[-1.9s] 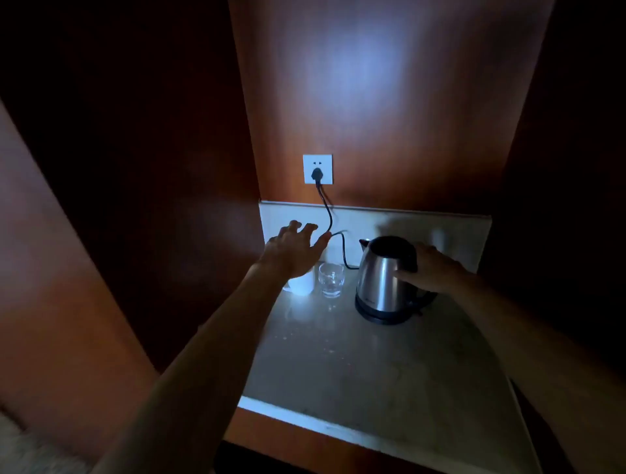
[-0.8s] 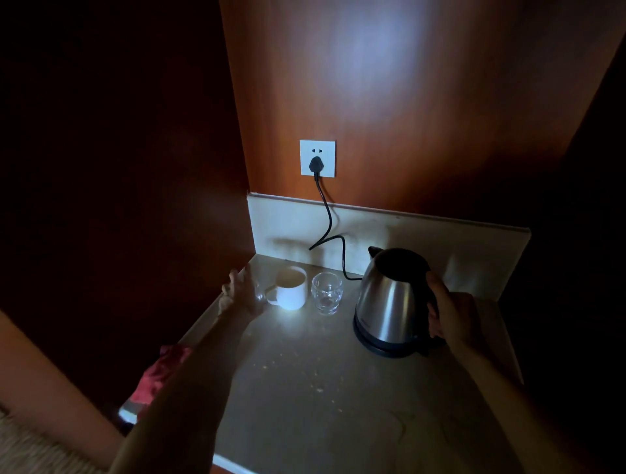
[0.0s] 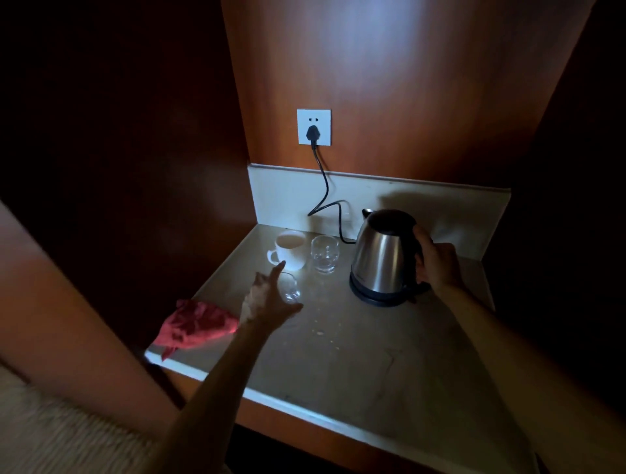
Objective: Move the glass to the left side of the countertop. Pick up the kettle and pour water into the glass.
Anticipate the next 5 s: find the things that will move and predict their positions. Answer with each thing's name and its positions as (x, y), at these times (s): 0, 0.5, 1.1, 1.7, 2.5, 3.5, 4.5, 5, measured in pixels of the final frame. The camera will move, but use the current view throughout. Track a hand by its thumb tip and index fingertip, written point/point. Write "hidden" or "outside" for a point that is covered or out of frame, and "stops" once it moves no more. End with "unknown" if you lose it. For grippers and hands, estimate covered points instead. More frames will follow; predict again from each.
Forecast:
clear drinking glass: (288, 288) (299, 299) (297, 299) (298, 299) (295, 300) stops
stainless steel electric kettle: (385, 255) (386, 256) (386, 255) (384, 254) (364, 295) (363, 303) (361, 297) (359, 295)
left hand: (304, 308)/(282, 265) (322, 318)/(288, 277) (316, 315)/(291, 285) (311, 317)/(295, 281) (308, 321)/(298, 282) (305, 320)/(295, 277) stops
right hand: (414, 227)/(421, 257) (415, 227)/(419, 259) (415, 228)/(421, 259) (413, 223)/(418, 257) (375, 233)/(405, 267) (345, 247)/(381, 267) (334, 242)/(371, 256) (329, 242)/(366, 254)

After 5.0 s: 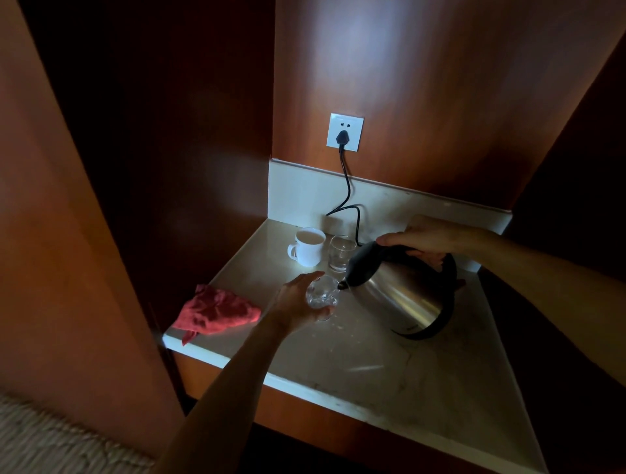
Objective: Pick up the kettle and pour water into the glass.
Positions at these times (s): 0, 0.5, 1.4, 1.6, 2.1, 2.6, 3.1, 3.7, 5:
stainless steel electric kettle: (400, 290) (400, 289) (399, 286) (400, 286) (400, 286) (400, 287) (400, 291) (400, 289) (410, 259)
right hand: (376, 239)/(411, 253) (371, 237)/(406, 249) (367, 237)/(401, 250) (364, 239)/(400, 250) (364, 239)/(400, 248) (366, 238)/(403, 250) (372, 241)/(408, 255) (385, 234)/(418, 253) (437, 238)/(442, 269)

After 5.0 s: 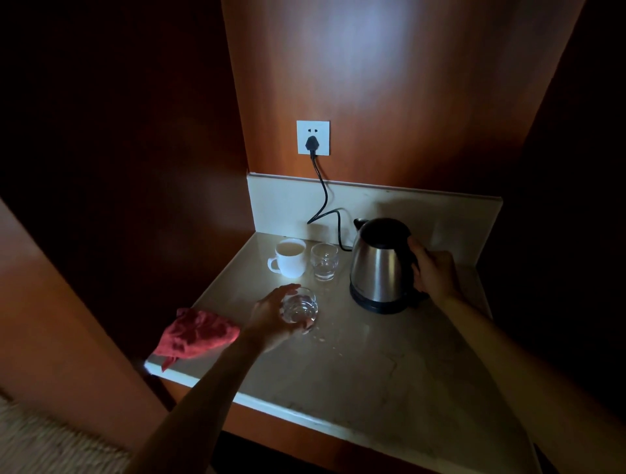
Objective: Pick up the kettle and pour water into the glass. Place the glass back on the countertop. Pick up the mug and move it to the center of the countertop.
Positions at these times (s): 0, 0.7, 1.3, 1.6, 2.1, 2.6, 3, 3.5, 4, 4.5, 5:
clear drinking glass: (299, 308) (301, 309) (245, 271) (243, 270) stops
white ceramic mug: (291, 258) (291, 258) (291, 258) (291, 258) (291, 258) (292, 256) (301, 267) (305, 309) stops
stainless steel electric kettle: (382, 264) (387, 263) (385, 263) (384, 262) (383, 261) (385, 260) (386, 262) (387, 263) (387, 263) (382, 259) (372, 290)
left hand: (312, 329)/(297, 288) (313, 324)/(297, 286) (257, 270)/(236, 252) (254, 266)/(233, 252) (295, 266)/(276, 233) (306, 266)/(280, 242) (315, 281)/(289, 250) (322, 325)/(293, 286) (321, 328)/(292, 291) (318, 333)/(297, 290) (313, 337)/(298, 291)
right hand: (409, 238)/(416, 271) (416, 234)/(425, 264) (417, 234)/(418, 261) (419, 233)/(425, 261) (419, 233)/(421, 259) (419, 234)/(427, 263) (417, 234)/(421, 262) (418, 235)/(424, 266) (419, 234)/(424, 266) (410, 228)/(415, 256) (390, 229)/(415, 266)

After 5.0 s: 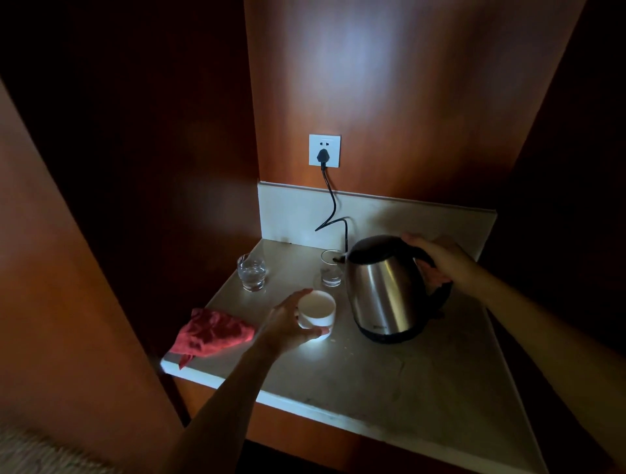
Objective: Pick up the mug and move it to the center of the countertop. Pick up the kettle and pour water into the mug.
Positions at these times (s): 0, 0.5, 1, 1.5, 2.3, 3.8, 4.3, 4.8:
stainless steel electric kettle: (387, 288) (396, 312) (390, 314) (388, 309) (387, 306) (384, 301) stops
right hand: (404, 233)/(428, 267) (383, 255)/(418, 277) (370, 256)/(409, 274) (359, 254)/(399, 265) (351, 255)/(391, 261) (345, 253)/(384, 258) stops

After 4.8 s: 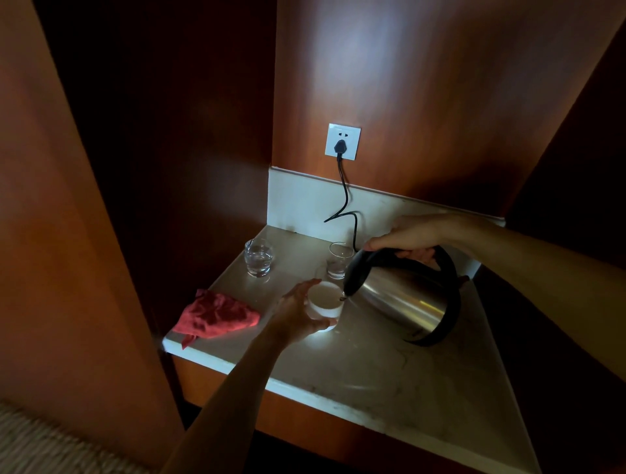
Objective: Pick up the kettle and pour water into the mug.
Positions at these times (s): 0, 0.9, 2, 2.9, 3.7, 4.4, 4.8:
right hand: (363, 247)/(401, 253) (359, 248)/(397, 253) (357, 248)/(395, 252) (356, 248)/(392, 249) (355, 249)/(390, 248) (357, 248)/(395, 249) (374, 248)/(413, 261)

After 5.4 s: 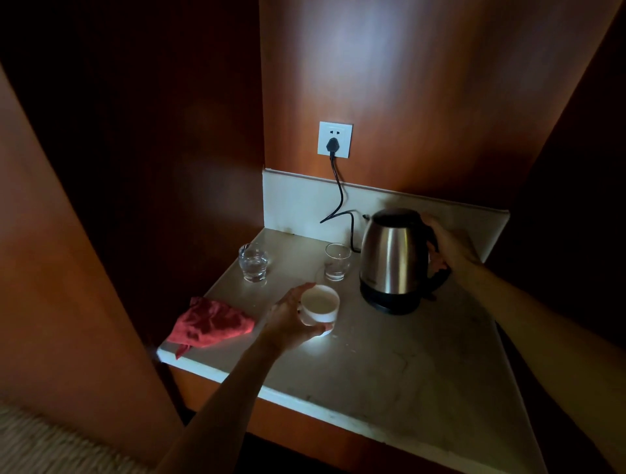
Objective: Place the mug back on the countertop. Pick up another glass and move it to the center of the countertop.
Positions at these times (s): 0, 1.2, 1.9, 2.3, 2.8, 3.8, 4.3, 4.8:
white ceramic mug: (320, 309) (325, 307) (309, 252) (306, 252) stops
clear drinking glass: (337, 262) (337, 262) (337, 262) (337, 262) (337, 262) (337, 278) (335, 309) (336, 317)
stainless steel electric kettle: (395, 256) (402, 266) stops
left hand: (332, 330)/(313, 285) (334, 326)/(314, 284) (319, 261)/(293, 237) (317, 261)/(289, 235) (322, 259)/(298, 233) (351, 289)/(327, 263) (354, 323)/(325, 291) (357, 333)/(328, 295)
right hand: (421, 214)/(425, 241) (432, 238)/(436, 269) stops

